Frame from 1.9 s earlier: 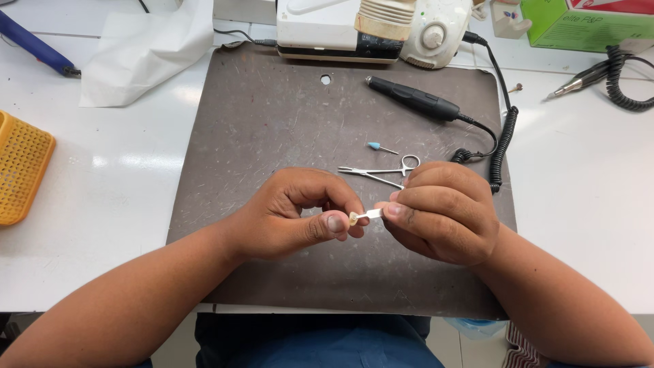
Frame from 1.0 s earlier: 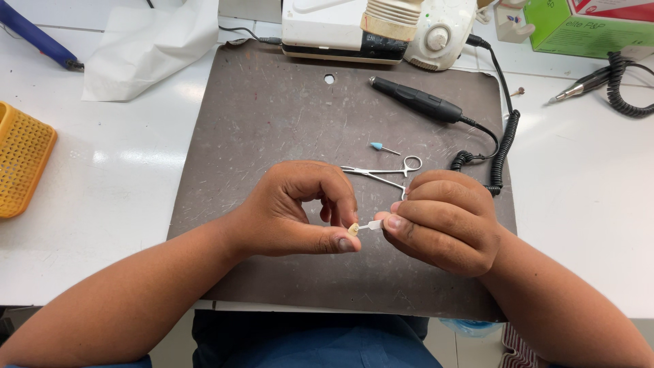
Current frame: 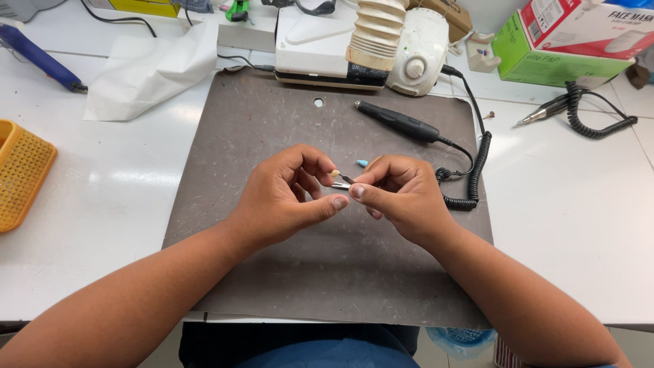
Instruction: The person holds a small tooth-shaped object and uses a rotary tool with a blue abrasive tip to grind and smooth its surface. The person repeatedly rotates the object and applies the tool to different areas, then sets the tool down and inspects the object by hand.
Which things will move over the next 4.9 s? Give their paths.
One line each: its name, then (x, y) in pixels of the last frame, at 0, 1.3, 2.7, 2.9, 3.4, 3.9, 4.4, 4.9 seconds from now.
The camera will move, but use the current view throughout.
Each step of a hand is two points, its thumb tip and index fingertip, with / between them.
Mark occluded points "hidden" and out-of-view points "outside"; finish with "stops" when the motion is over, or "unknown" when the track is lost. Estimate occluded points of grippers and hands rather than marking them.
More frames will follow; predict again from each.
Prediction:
metal tab with tooth-colored tip: (344, 178) (362, 127) (354, 155) (354, 150) (358, 151) (356, 154) (358, 162) (354, 166)
left hand: (341, 205)/(329, 180) (300, 146)/(307, 127) (333, 175)/(338, 158) (331, 174)/(339, 160) (333, 169)/(344, 161) (325, 174)/(341, 165) (331, 172)/(349, 166) (329, 166)/(345, 163)
right hand: (357, 191)/(361, 189) (376, 135)/(378, 128) (366, 171)/(378, 176) (363, 174)/(376, 175) (365, 186)/(375, 181) (361, 188)/(366, 180) (363, 197)/(368, 190) (347, 213)/(378, 206)

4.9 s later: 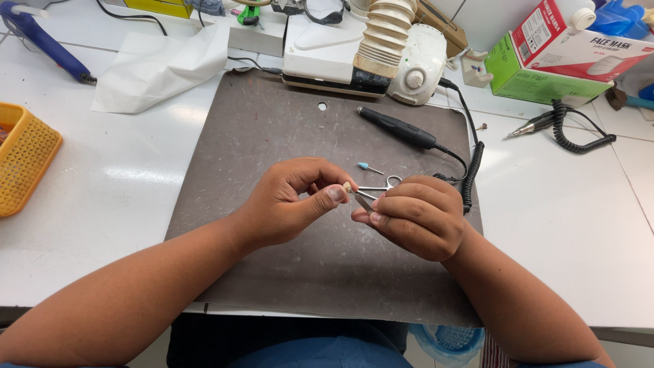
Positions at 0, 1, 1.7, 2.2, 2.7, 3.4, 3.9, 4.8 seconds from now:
metal tab with tooth-colored tip: (360, 199) (367, 208) (349, 196) (358, 184) (356, 185) (298, 160) (279, 156) (279, 156)
left hand: (343, 196)/(351, 192) (355, 215)/(355, 203) (350, 202)/(345, 199) (351, 199)/(350, 185) (348, 192)/(347, 181) (298, 163)/(297, 143) (338, 215)/(333, 210) (351, 211)/(349, 192)
right hand: (353, 224)/(372, 220) (360, 228)/(384, 209) (367, 211)/(369, 200) (380, 185)/(382, 192) (378, 189)/(377, 199) (405, 144)/(409, 135) (369, 173)/(371, 163) (351, 230)/(359, 195)

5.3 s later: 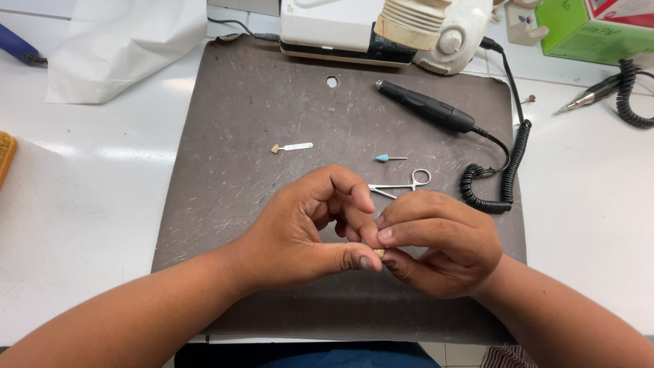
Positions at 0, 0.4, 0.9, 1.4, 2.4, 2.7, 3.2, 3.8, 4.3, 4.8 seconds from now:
small tooth-shaped dental crown: (379, 252) (373, 260) (379, 261) (380, 258) (369, 247) (369, 238) (372, 240) (373, 243) (379, 248) (372, 244)
left hand: (372, 263)/(367, 210) (364, 274)/(359, 241) (365, 267)/(369, 252) (368, 265)/(374, 252) (365, 265)/(360, 250) (366, 252)/(363, 239) (367, 250)/(368, 242) (371, 255)/(370, 246) (367, 264)/(369, 254) (365, 256)/(364, 249)
right hand: (381, 256)/(385, 235) (372, 266)/(380, 249) (374, 264)/(385, 252) (378, 262)/(384, 250) (380, 258)/(377, 249) (371, 255)/(383, 231) (367, 245)/(381, 240) (376, 237)/(383, 244) (372, 246)/(389, 246) (367, 247)/(382, 241)

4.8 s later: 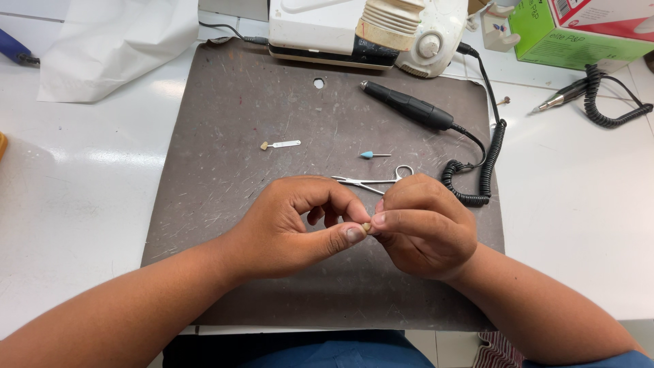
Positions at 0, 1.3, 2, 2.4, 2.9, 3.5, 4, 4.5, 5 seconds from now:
small tooth-shaped dental crown: (366, 226) (364, 226) (363, 223) (360, 221) hidden hidden (316, 243) stops
blue abrasive tip on metal shank: (372, 154) (372, 154) (372, 154) (372, 154) (370, 168) (353, 193) (333, 184) (296, 167) (296, 191)
black rotary handpiece with coiled cord: (409, 106) (409, 106) (409, 106) (409, 106) (409, 106) (409, 106) (409, 106) (400, 136) (373, 191)
left hand: (360, 234)/(359, 229) (357, 229)/(360, 229) (356, 225)/(357, 228) (355, 220)/(355, 223) (324, 211)/(323, 207) (361, 205)/(350, 180) (335, 184)/(328, 174) (295, 155)/(295, 153) (291, 186)/(285, 183)
right hand: (362, 227)/(376, 219) (358, 237)/(373, 222) (357, 235)/(369, 220) (353, 226)/(367, 219) (377, 163)/(378, 150) (370, 190)/(369, 186) (379, 143)/(381, 117) (385, 151)/(402, 120) (363, 212)/(372, 180)

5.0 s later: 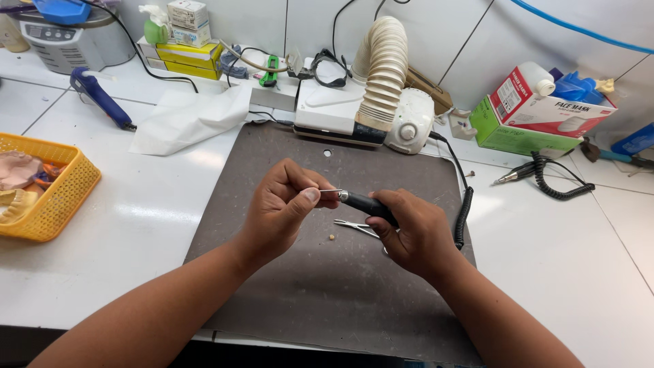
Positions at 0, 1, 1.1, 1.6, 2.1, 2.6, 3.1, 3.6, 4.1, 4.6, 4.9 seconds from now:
blue abrasive tip on metal shank: (319, 191) (315, 192) (316, 192) (318, 193) (319, 194) (317, 199) (337, 203) (326, 187) (311, 182) (320, 165) (314, 173)
black rotary handpiece with coiled cord: (376, 209) (380, 208) (380, 207) (381, 207) (381, 210) (379, 213) (378, 213) (359, 230) (352, 219) (364, 205) (361, 209)
left hand: (314, 191)/(309, 190) (319, 192)/(310, 192) (320, 191)/(312, 191) (323, 192)/(315, 191) (326, 197)/(316, 195) (323, 200)/(312, 197) (340, 211)/(337, 200) (359, 246)/(374, 226) (358, 236)/(365, 217) (326, 187)/(335, 163) (319, 177)/(327, 176)
right hand: (368, 219)/(375, 197) (366, 219)/(377, 195) (368, 218)/(379, 194) (371, 217)/(380, 197) (370, 220)/(378, 203) (368, 223)/(373, 208) (369, 224)/(374, 209) (366, 251)/(354, 246) (349, 246)/(358, 233) (358, 225)/(368, 214) (358, 229)/(369, 217)

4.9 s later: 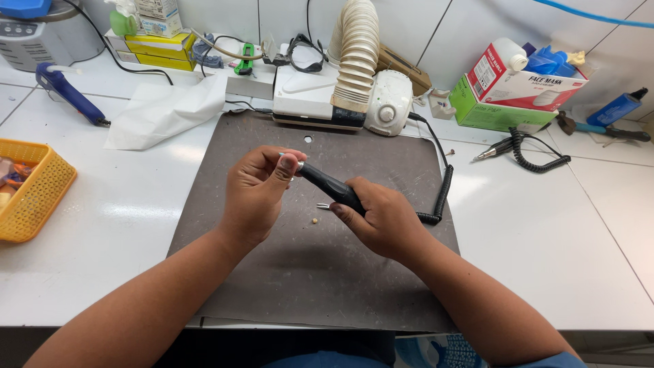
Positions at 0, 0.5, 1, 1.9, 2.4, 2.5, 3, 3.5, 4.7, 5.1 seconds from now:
small tooth-shaped dental crown: (314, 220) (314, 220) (314, 220) (314, 220) (314, 220) (314, 220) (314, 220) (314, 220) (302, 192) (311, 195)
blue abrasive tip on metal shank: (286, 156) (281, 156) (505, 97) (479, 95) (458, 90) (457, 89) (415, 70) (465, 73) (369, 159) (361, 177)
black rotary handpiece with coiled cord: (337, 190) (335, 189) (468, 137) (456, 138) (440, 136) (437, 135) (408, 114) (448, 129) (384, 169) (375, 183)
left hand: (290, 160)/(300, 159) (288, 160)/(295, 155) (256, 132)/(250, 115) (277, 156)/(277, 146) (272, 155)/(275, 150) (272, 155)/(274, 151) (267, 153)/(270, 149) (271, 155)/(274, 148) (300, 188)/(296, 184) (306, 191)/(312, 186)
right hand: (334, 210)/(345, 197) (334, 208)/(346, 201) (443, 116)/(459, 117) (436, 116)/(447, 117) (430, 104)/(430, 112) (430, 102)/(427, 109) (393, 87)/(388, 87) (450, 90)/(442, 98) (367, 169)/(381, 164) (355, 184)/(367, 183)

